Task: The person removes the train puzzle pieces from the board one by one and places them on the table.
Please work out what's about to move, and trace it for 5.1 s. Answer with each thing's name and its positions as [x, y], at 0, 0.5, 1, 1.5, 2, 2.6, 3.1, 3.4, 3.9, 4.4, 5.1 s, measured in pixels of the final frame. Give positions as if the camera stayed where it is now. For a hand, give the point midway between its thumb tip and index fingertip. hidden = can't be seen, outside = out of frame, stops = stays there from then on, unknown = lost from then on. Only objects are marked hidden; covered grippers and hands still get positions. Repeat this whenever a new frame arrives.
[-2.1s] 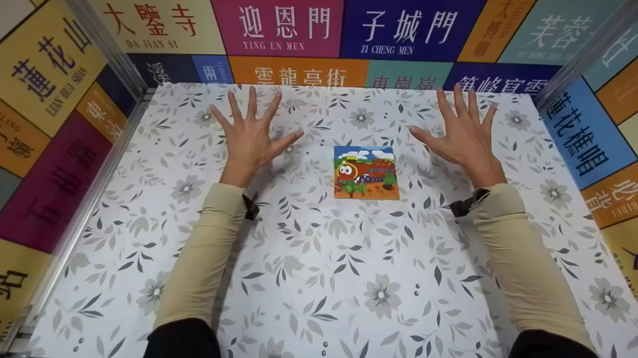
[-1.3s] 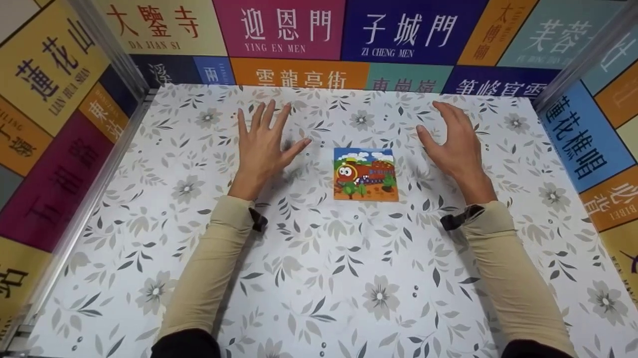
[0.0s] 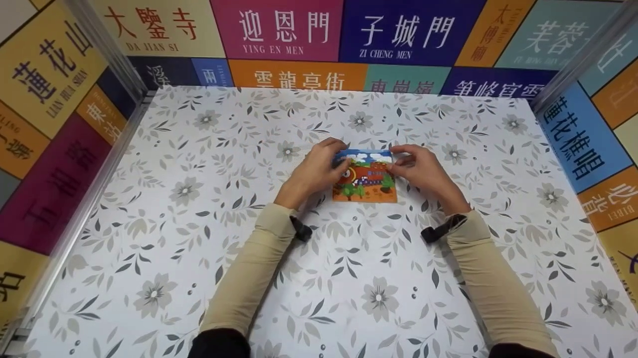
left hand: [356, 150] [373, 158] [380, 156] [384, 158] [387, 153] stops

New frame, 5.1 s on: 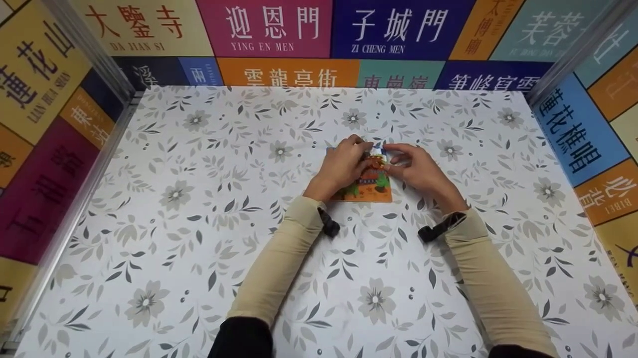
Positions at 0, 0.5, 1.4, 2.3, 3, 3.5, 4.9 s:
puzzle piece with cloud and red tab: [377, 154] [348, 152] [316, 154] [316, 156] hidden hidden hidden
left hand: [379, 149] [354, 143] [320, 149] [327, 147] [357, 153] stops

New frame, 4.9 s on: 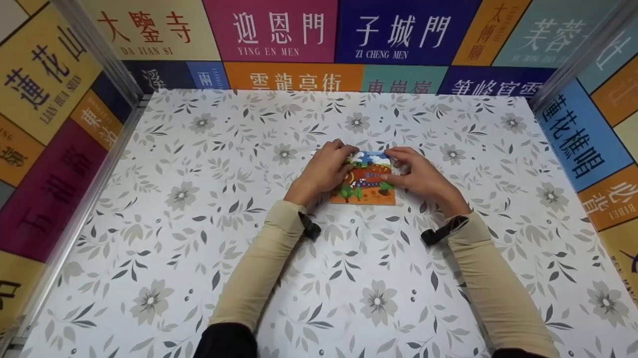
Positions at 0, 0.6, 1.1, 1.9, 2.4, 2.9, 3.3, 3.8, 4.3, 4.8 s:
puzzle piece with sky and cloud: [356, 158] [336, 150] [313, 151] [298, 157] [300, 156] [300, 155] [297, 155] stops
left hand: [362, 154] [339, 144] [314, 147] [301, 152] [303, 151] [303, 149] [315, 148] [338, 154] [346, 156] [348, 158]

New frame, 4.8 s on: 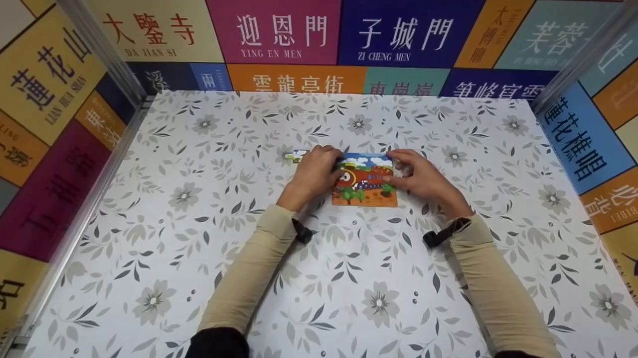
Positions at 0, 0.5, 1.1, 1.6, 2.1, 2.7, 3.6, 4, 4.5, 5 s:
puzzle piece with train chimney: [345, 163] [345, 161] [343, 160] [337, 159] [321, 156] [302, 154] [284, 156] stops
left hand: [350, 159] [352, 156] [349, 155] [340, 150] [325, 146] [306, 146] [286, 149] [285, 149] [290, 153] [291, 153]

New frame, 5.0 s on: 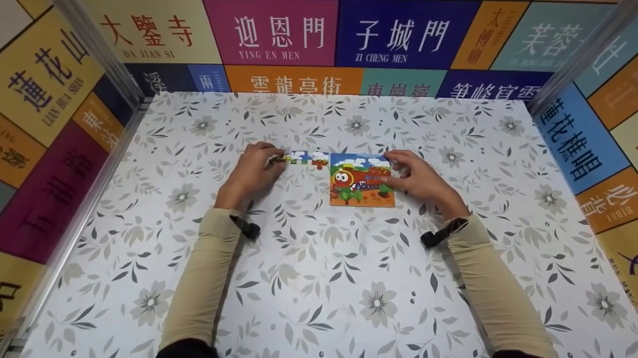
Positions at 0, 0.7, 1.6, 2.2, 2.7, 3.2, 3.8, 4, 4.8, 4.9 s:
puzzle piece with red carriage and cactus: [379, 179] [379, 179] [379, 179] [381, 177] [381, 177] [381, 176] [374, 172] [361, 169] [325, 170] [323, 171]
left hand: [289, 154] [314, 154] [380, 173] [385, 175] [385, 173] [386, 174] [375, 167] [365, 161] [330, 164] [330, 166]

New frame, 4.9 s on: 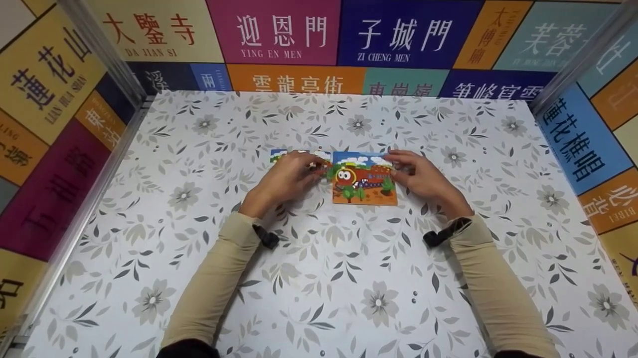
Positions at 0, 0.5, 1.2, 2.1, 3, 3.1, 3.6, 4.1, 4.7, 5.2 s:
left hand: [331, 165] [330, 169] [334, 167] [373, 174] [377, 170] [376, 169] [376, 171] [376, 174] [371, 176] [369, 171]

